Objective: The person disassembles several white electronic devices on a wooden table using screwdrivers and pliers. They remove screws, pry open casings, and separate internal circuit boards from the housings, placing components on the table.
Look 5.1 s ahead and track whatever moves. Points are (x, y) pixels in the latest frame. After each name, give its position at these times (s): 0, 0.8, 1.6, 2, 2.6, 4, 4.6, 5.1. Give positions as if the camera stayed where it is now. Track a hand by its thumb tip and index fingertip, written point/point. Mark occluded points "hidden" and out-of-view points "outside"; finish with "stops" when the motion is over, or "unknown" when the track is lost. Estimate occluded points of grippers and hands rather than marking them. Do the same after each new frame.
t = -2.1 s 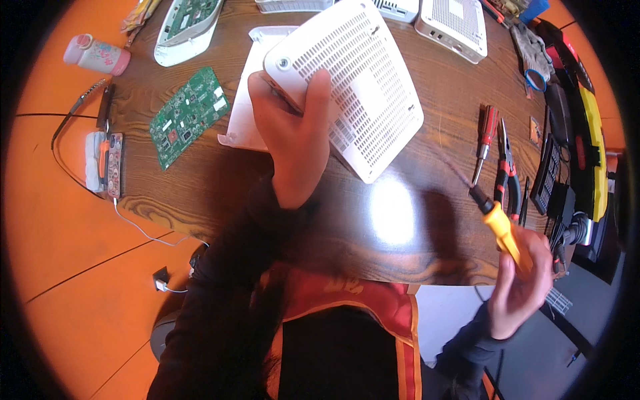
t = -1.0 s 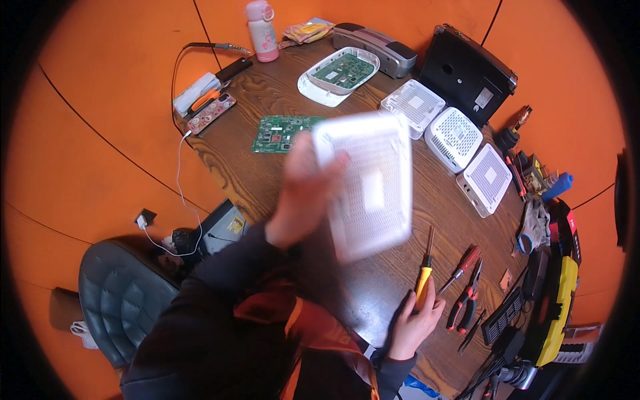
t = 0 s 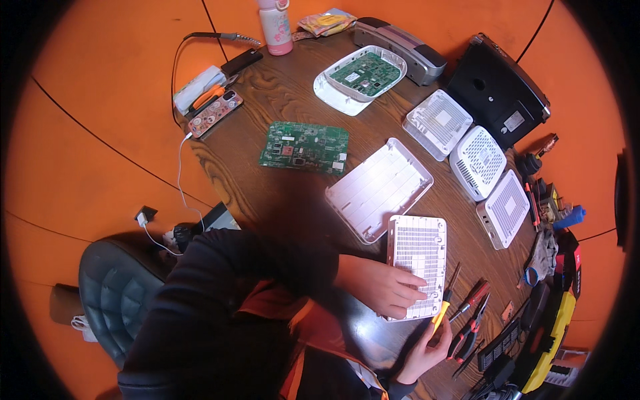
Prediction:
white vented router cover: (416, 266) (412, 271) (412, 271) (412, 278) (367, 175) (295, 114) (284, 61) (290, 64)
green circuit board: (305, 147) (310, 146) (383, 173) (381, 184) (381, 184) (324, 130) (310, 64) (311, 68)
white plastic housing shell: (379, 190) (379, 190) (379, 190) (379, 190) (379, 190) (326, 139) (310, 71) (310, 81)
left hand: (396, 310)/(400, 304) (289, 166)/(301, 121) (388, 247)/(403, 226) (381, 298)/(386, 295) (395, 198)/(390, 188) (303, 162)/(294, 159) (299, 83)/(293, 80) (346, 84)/(354, 69)

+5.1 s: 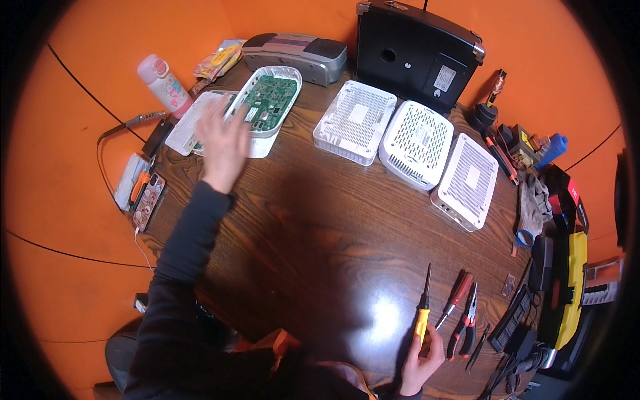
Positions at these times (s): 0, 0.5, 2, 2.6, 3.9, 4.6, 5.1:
yellow-handled screwdriver: (423, 310) (426, 307) (439, 312) (459, 273) (341, 169) (331, 165) (348, 164)
white vented router: (356, 119) (335, 172) (345, 244) (350, 251) (348, 260) (349, 256) (353, 260)
left hand: (243, 127)/(242, 108) (334, 246)/(343, 209) (331, 339)/(352, 324) (325, 337)/(344, 319) (321, 339)/(338, 319) (323, 342)/(343, 315) (325, 340)/(344, 321)
right hand: (419, 335)/(429, 323) (421, 334)/(430, 322) (431, 339)/(444, 329) (464, 293)/(479, 272) (340, 180)/(369, 136) (335, 167)/(362, 128) (355, 154)/(391, 112)

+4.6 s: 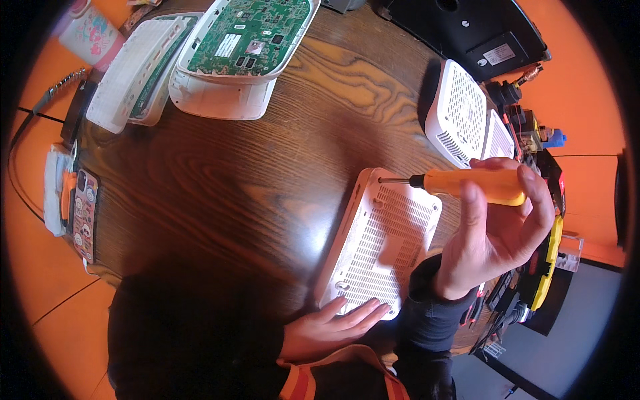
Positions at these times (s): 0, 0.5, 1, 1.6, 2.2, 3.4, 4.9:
yellow-handled screwdriver: (452, 183) (454, 170) (450, 183) (448, 183) (455, 178) (454, 173) (464, 174)
right hand: (459, 187)/(523, 155) (483, 170)/(534, 131) (478, 187)/(538, 146) (486, 207)/(547, 165) (509, 186)/(552, 149) (499, 187)/(549, 139) (515, 182)/(547, 145)

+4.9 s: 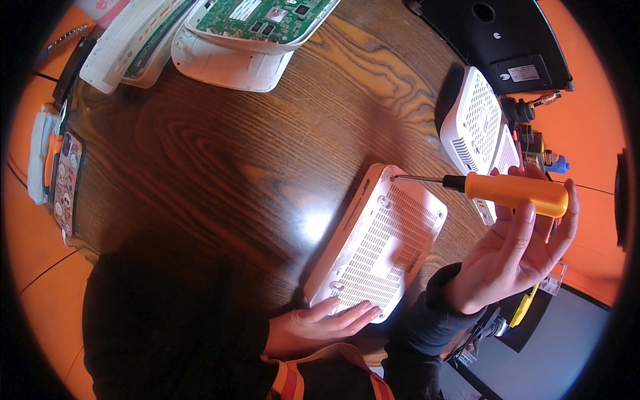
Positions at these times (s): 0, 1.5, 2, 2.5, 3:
yellow-handled screwdriver: (482, 187) (496, 238) (500, 237) (507, 230) (503, 232)
white vented router: (380, 247) (359, 247) (355, 247) (358, 247) (352, 246)
left hand: (341, 331)/(367, 315) (326, 321)/(354, 316) (324, 324)/(351, 315) stops
right hand: (531, 205)/(565, 175) (529, 255)/(553, 245) (511, 248)/(556, 248) (515, 238)/(556, 225) (507, 234)/(556, 221)

